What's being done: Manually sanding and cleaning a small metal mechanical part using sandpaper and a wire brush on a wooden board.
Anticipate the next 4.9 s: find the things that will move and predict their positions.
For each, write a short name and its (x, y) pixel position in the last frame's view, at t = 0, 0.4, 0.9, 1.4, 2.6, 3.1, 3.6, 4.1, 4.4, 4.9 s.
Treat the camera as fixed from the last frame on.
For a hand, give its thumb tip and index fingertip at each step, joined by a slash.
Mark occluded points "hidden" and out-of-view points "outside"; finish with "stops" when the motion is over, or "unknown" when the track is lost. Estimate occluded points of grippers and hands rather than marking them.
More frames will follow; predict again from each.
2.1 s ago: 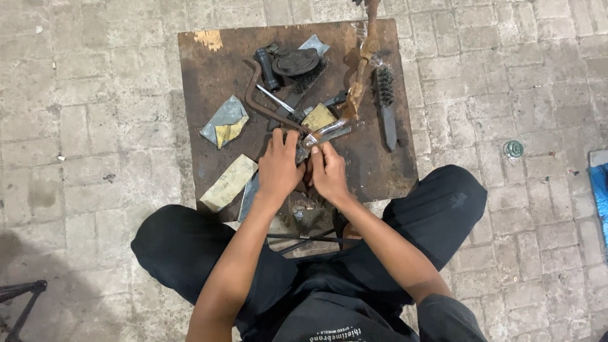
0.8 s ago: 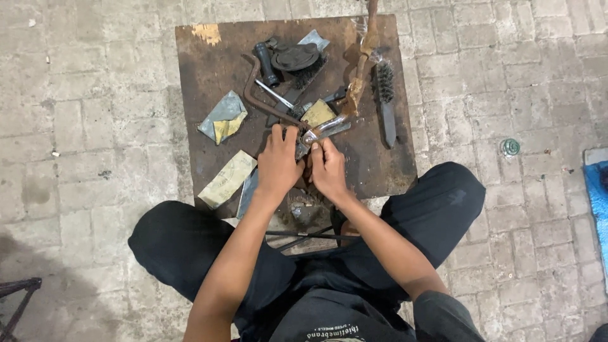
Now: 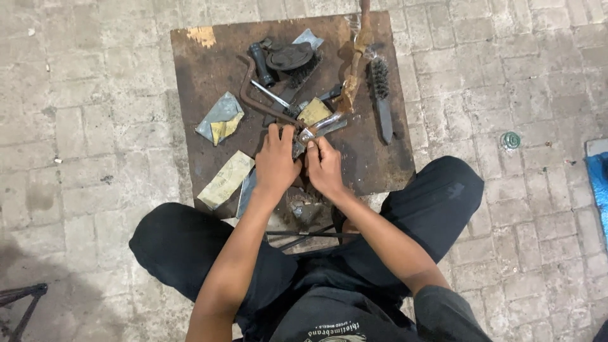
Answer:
left hand: (297, 157)/(290, 133) (299, 158)/(291, 133) (300, 157)/(291, 134) (302, 157)/(291, 134) (299, 159)/(292, 134) (299, 161)/(292, 134) (294, 162)/(291, 136) (296, 168)/(295, 135) (305, 167)/(296, 139) (297, 155)/(298, 143)
right hand: (315, 142)/(307, 154) (319, 140)/(308, 150) (324, 142)/(312, 156) (319, 141)/(321, 137) (319, 143)/(319, 142) (315, 145)/(317, 143) (316, 143)/(311, 140) stops

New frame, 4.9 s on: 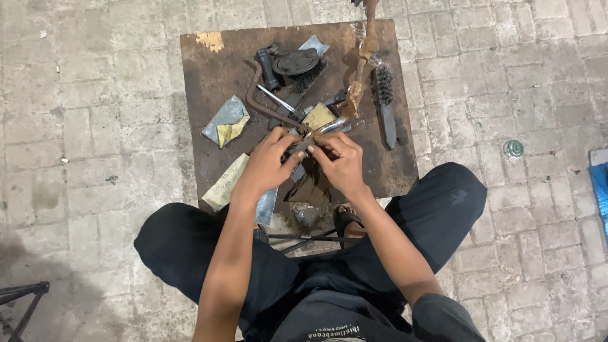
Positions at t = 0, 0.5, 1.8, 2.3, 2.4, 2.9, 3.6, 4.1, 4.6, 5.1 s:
small folded brown sandpaper strip: (302, 146) (305, 142) (308, 143) (317, 153) (319, 153) (308, 150) (308, 140) (312, 136) stops
left hand: (299, 154)/(300, 143) (294, 141)/(302, 128) (299, 142)/(301, 146) (296, 137)/(299, 145) (298, 139)/(298, 146) (298, 141)/(298, 146) (309, 158)/(304, 130) (306, 160)/(305, 124) stops
right hand: (309, 146)/(314, 140) (311, 143)/(314, 147) (313, 151)/(311, 135) (319, 147)/(326, 141) (316, 147)/(320, 136) (313, 150)/(316, 143) (307, 141)/(314, 136) (308, 138)/(321, 135) (308, 139)/(318, 135) (306, 145)/(323, 138)

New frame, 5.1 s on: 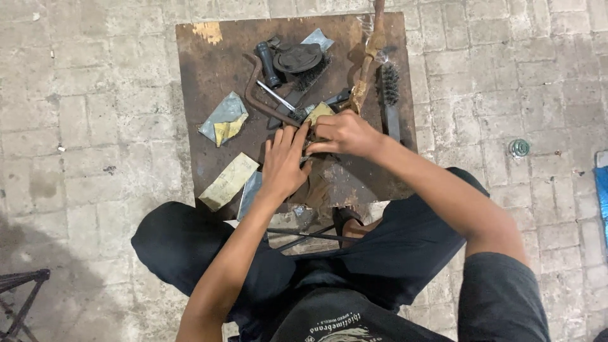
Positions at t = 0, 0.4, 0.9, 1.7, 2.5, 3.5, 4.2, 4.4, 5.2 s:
small folded brown sandpaper strip: (314, 142) (318, 142) (322, 142) (316, 149) (315, 146) (316, 148) (315, 149) (316, 155) (314, 145)
right hand: (307, 148)/(325, 141) (307, 147)/(326, 141) (325, 138)/(327, 137) (318, 152)/(319, 147) (323, 144)/(314, 140) (324, 151)/(313, 147) (321, 148)/(312, 140) stops

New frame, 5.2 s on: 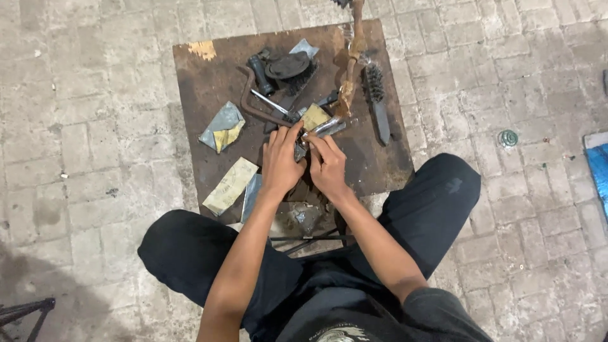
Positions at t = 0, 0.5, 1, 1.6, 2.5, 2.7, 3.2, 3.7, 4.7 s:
right hand: (314, 141)/(303, 139) (315, 150)/(307, 144) (313, 150)/(306, 142) (313, 148)/(307, 141) (314, 146)/(306, 139) (314, 149)/(305, 144) (322, 146)/(318, 138) (317, 140)/(314, 139) (315, 142)/(309, 141)

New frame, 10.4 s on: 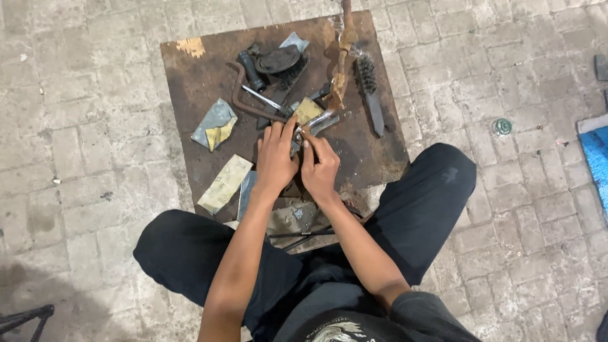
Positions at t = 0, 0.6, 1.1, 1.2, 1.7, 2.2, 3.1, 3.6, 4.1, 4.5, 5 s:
small folded brown sandpaper strip: (304, 137) (317, 141) (311, 139) (310, 139) (307, 135) (306, 137) (311, 132) (306, 124) (306, 124) (305, 125) (300, 125)
right hand: (310, 139)/(301, 134) (324, 145)/(315, 138) (316, 143)/(312, 139) (314, 143)/(311, 140) (312, 139)/(310, 137) (311, 144)/(310, 136) (309, 143)/(317, 131) (311, 133)/(310, 134) (312, 136)/(310, 133) (308, 141)/(307, 137) (306, 145)/(302, 132)

